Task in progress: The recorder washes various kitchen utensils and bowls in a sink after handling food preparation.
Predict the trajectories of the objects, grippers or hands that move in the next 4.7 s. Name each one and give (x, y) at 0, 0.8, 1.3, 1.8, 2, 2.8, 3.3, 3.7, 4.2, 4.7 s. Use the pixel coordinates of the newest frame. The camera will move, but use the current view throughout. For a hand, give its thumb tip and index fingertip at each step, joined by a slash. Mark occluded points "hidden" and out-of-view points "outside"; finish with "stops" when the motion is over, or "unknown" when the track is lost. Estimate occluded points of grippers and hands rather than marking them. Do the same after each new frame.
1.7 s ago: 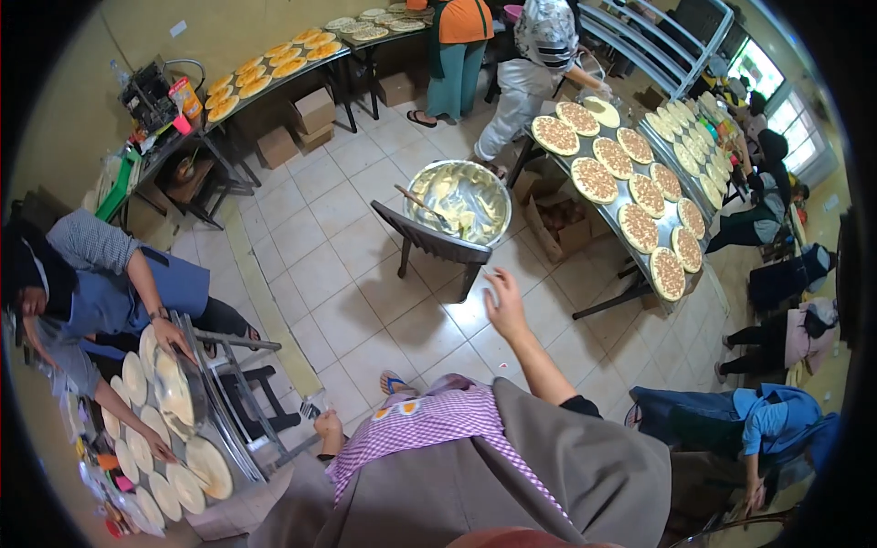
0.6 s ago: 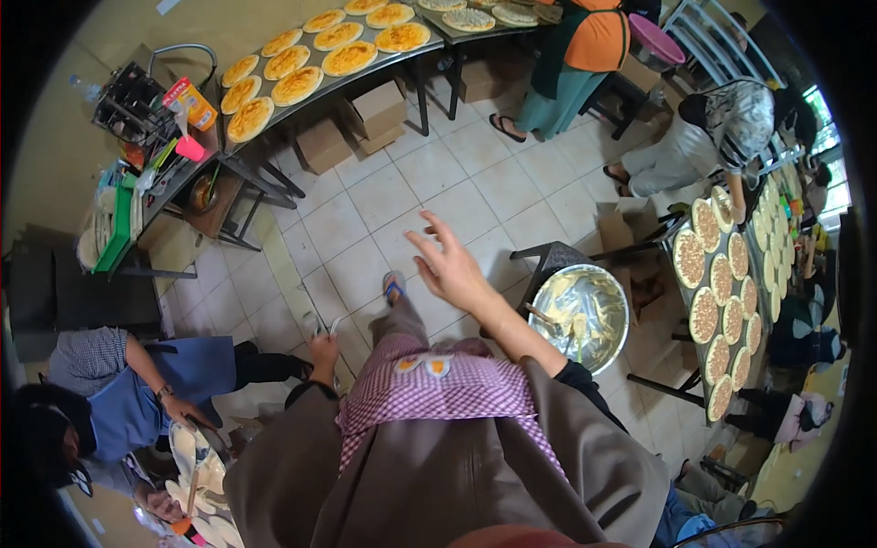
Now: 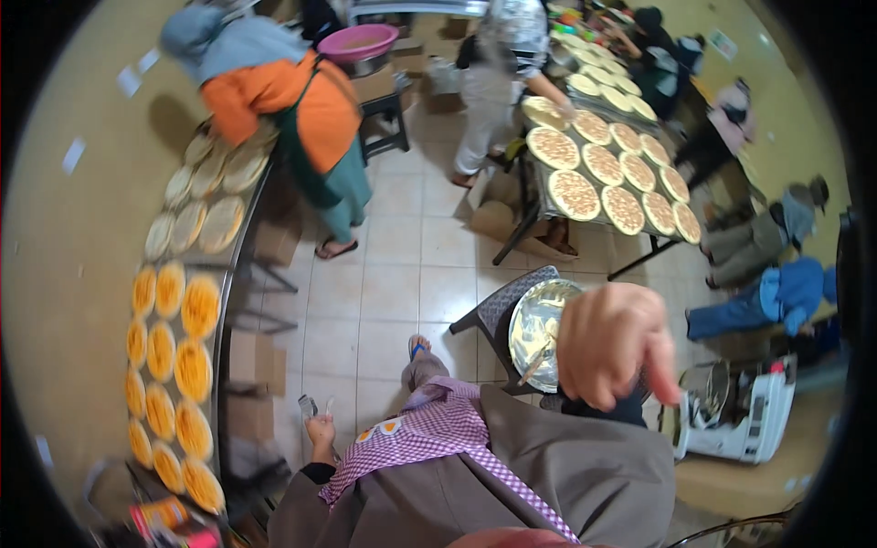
metal tongs and white spoon bunch: (317, 410) (358, 165) (375, 95) hidden hidden hidden hidden (322, 165) (360, 339) (365, 476)
left hand: (331, 416)/(328, 421) (361, 172)/(357, 174) (376, 102)/(375, 106) (391, 92)/(391, 100) (395, 89)/(394, 96) (383, 95)/(379, 101) (367, 98)/(367, 95) (341, 158)/(338, 163) (352, 328)/(353, 320) (360, 472)/(355, 462)
right hand: (684, 397)/(612, 387) outside outside/(362, 2) (325, 69)/(315, 77) (333, 72)/(317, 76) (338, 88)/(320, 80) (338, 39)/(323, 43) (305, 95)/(289, 118) (218, 210)/(215, 264) (198, 472)/(195, 477)

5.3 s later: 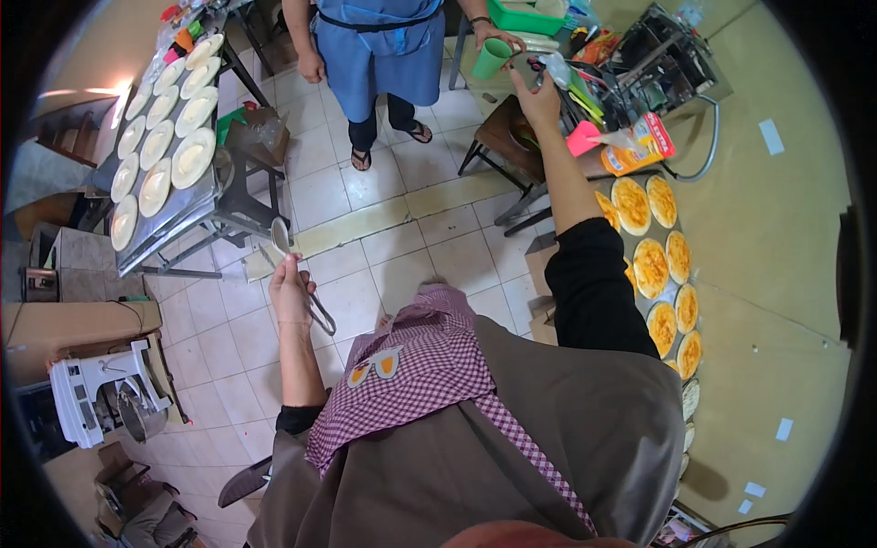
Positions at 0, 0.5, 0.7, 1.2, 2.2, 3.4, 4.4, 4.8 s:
metal tongs and white spoon bunch: (288, 260) (316, 160) (335, 141) (389, 111) (336, 141) (96, 335) (66, 214) (62, 196)
metal spoon: hidden hidden (492, 58) (502, 57) (404, 118) (67, 284) (64, 178) (57, 178)
left hand: (287, 255)/(299, 256) (315, 155)/(325, 161) (335, 133)/(342, 141) (387, 103)/(394, 109) (335, 134)/(345, 138) (93, 335)/(97, 333) (65, 212)/(67, 211) (61, 197)/(63, 194)
right hand: (512, 75)/(546, 75) (501, 53)/(501, 53) (501, 62)/(499, 57) (514, 67)/(514, 58) (439, 101)/(428, 105) (75, 288)/(74, 287) (68, 179)/(68, 180) (60, 175)/(60, 178)

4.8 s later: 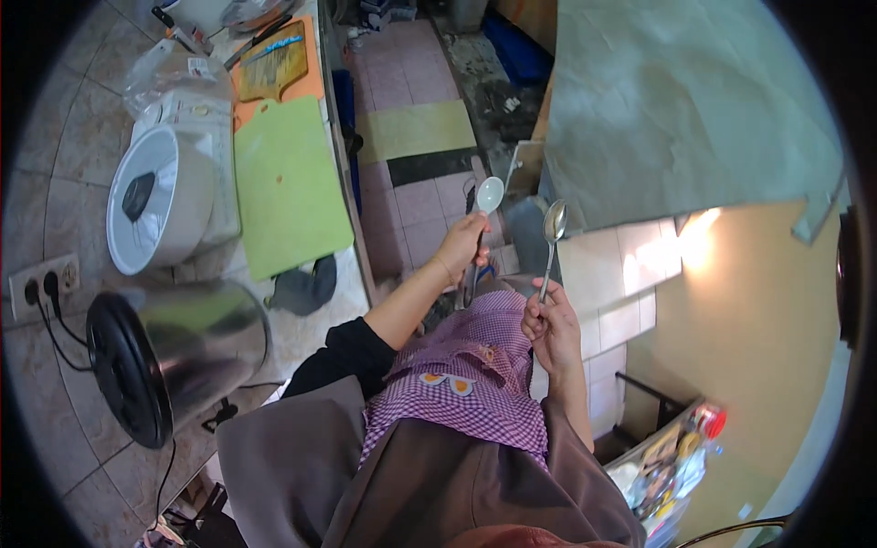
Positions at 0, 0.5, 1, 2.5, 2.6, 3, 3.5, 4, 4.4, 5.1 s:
metal tongs and white spoon bunch: (481, 222) (424, 75) outside outside outside outside outside outside outside outside
metal spoon: (551, 247) (505, 6) outside hidden hidden hidden outside outside stops
left hand: (480, 214)/(485, 229) (420, 71)/(428, 81) outside outside outside outside outside outside outside outside
right hand: (541, 305)/(538, 280) (517, 39)/(506, 30) outside outside outside outside outside outside stops

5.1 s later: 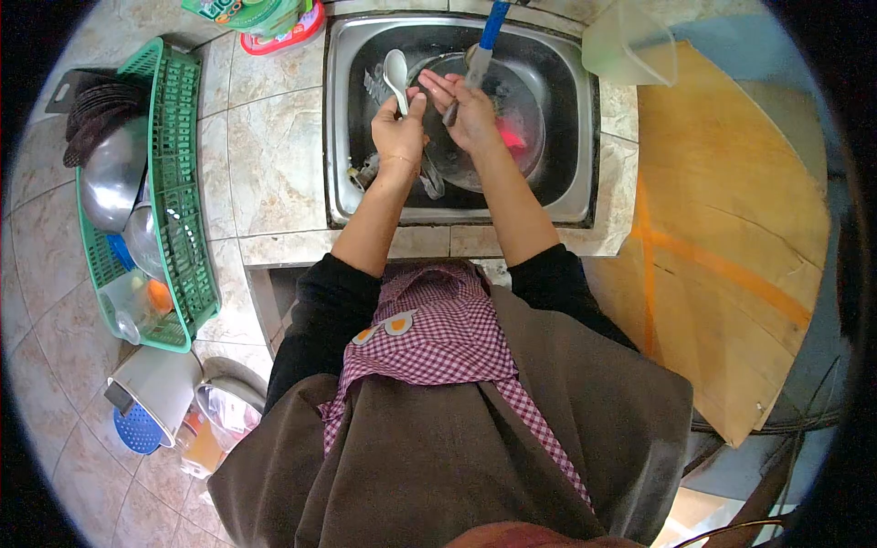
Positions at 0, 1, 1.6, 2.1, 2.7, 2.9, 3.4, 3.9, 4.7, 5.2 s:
metal tongs and white spoon bunch: (400, 100) (396, 113) (401, 129) (406, 136) (407, 130) (409, 127) (373, 142) (307, 164) (294, 207) (273, 406)
metal spoon: (462, 85) (444, 89) (446, 108) (452, 118) (460, 114) (451, 112) (428, 118) (392, 142) (323, 197) (279, 407)
metal faucet handle: outside outside outside outside outside outside outside outside (437, 23) (437, 23)
left hand: (422, 95)/(419, 93) (428, 122)/(417, 111) (434, 146)/(421, 134) (441, 151)/(427, 140) (438, 141)/(424, 133) (440, 142)/(426, 133) (404, 155)/(392, 150) (329, 176)/(324, 173) (319, 210)/(309, 209) (293, 405)/(288, 410)
right hand: (459, 78)/(450, 77) (442, 79)/(424, 79) (459, 74)/(456, 66) (473, 71)/(469, 67) (473, 92)/(462, 92) (462, 83)/(455, 82) (474, 76)/(474, 74) outside/(524, 5) (479, 96)/(481, 87) (371, 208)/(375, 192)

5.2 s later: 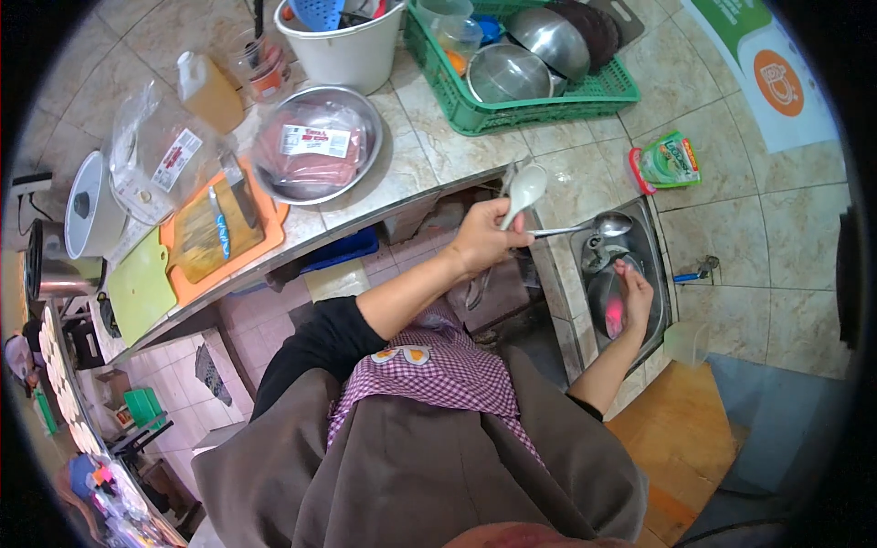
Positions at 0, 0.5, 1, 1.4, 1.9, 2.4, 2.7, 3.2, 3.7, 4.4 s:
metal tongs and white spoon bunch: (513, 210) (217, 319) (236, 467) (192, 508) (101, 504) hidden hidden hidden hidden hidden
metal spoon: (581, 227) (254, 247) (185, 403) (131, 439) (74, 461) hidden hidden hidden hidden hidden
left hand: (533, 238)/(516, 230) (246, 309)/(233, 323) (234, 442)/(239, 459) (189, 488)/(197, 505) (90, 495)/(93, 486) unknown
right hand: (626, 271)/(621, 270) (417, 200)/(410, 207) (206, 391)/(198, 384) (94, 416)/(85, 398) (59, 453)/(54, 444) unknown

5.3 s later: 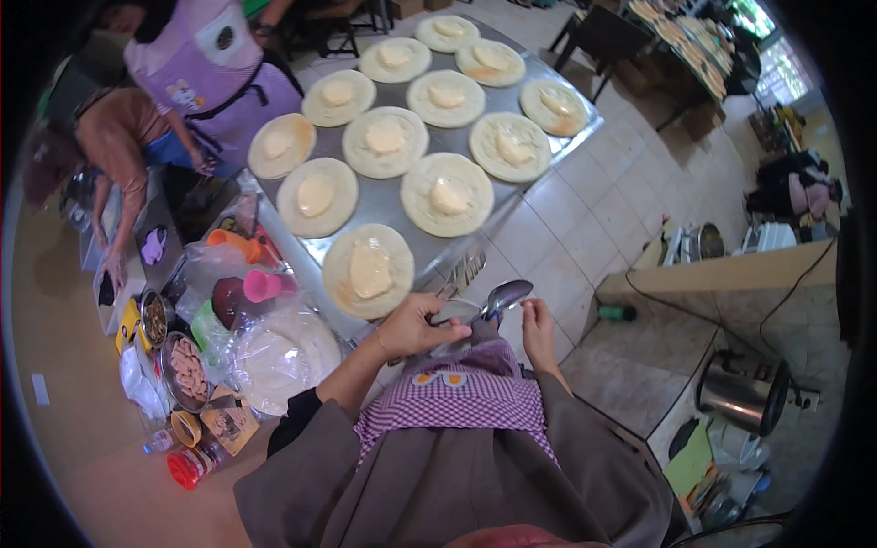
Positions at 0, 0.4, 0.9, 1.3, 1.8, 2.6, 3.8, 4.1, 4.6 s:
metal tongs and white spoon bunch: (452, 299) (567, 243) (638, 151) (670, 97) (707, 102) (754, 132) (793, 225) (794, 252) (795, 275)
metal spoon: (491, 307) (593, 249) (655, 163) (685, 112) (713, 115) (756, 144) (792, 232) (793, 259) (793, 282)
left hand: (463, 333)/(453, 332) (580, 269)/(571, 269) (645, 173)/(643, 171) (679, 112)/(673, 111) (709, 114)/(707, 111) (752, 137)/(750, 134) (791, 224)/(790, 221) (793, 251)/(792, 249) (793, 276)/(793, 273)
right hand: (528, 302)/(524, 305) (588, 267)/(593, 257) (658, 190)/(663, 185) (696, 187)/(701, 189) (768, 188)/(772, 192) (790, 242)/(794, 250) (789, 247)/(791, 250) (789, 267)/(787, 268) (779, 342)/(775, 341)

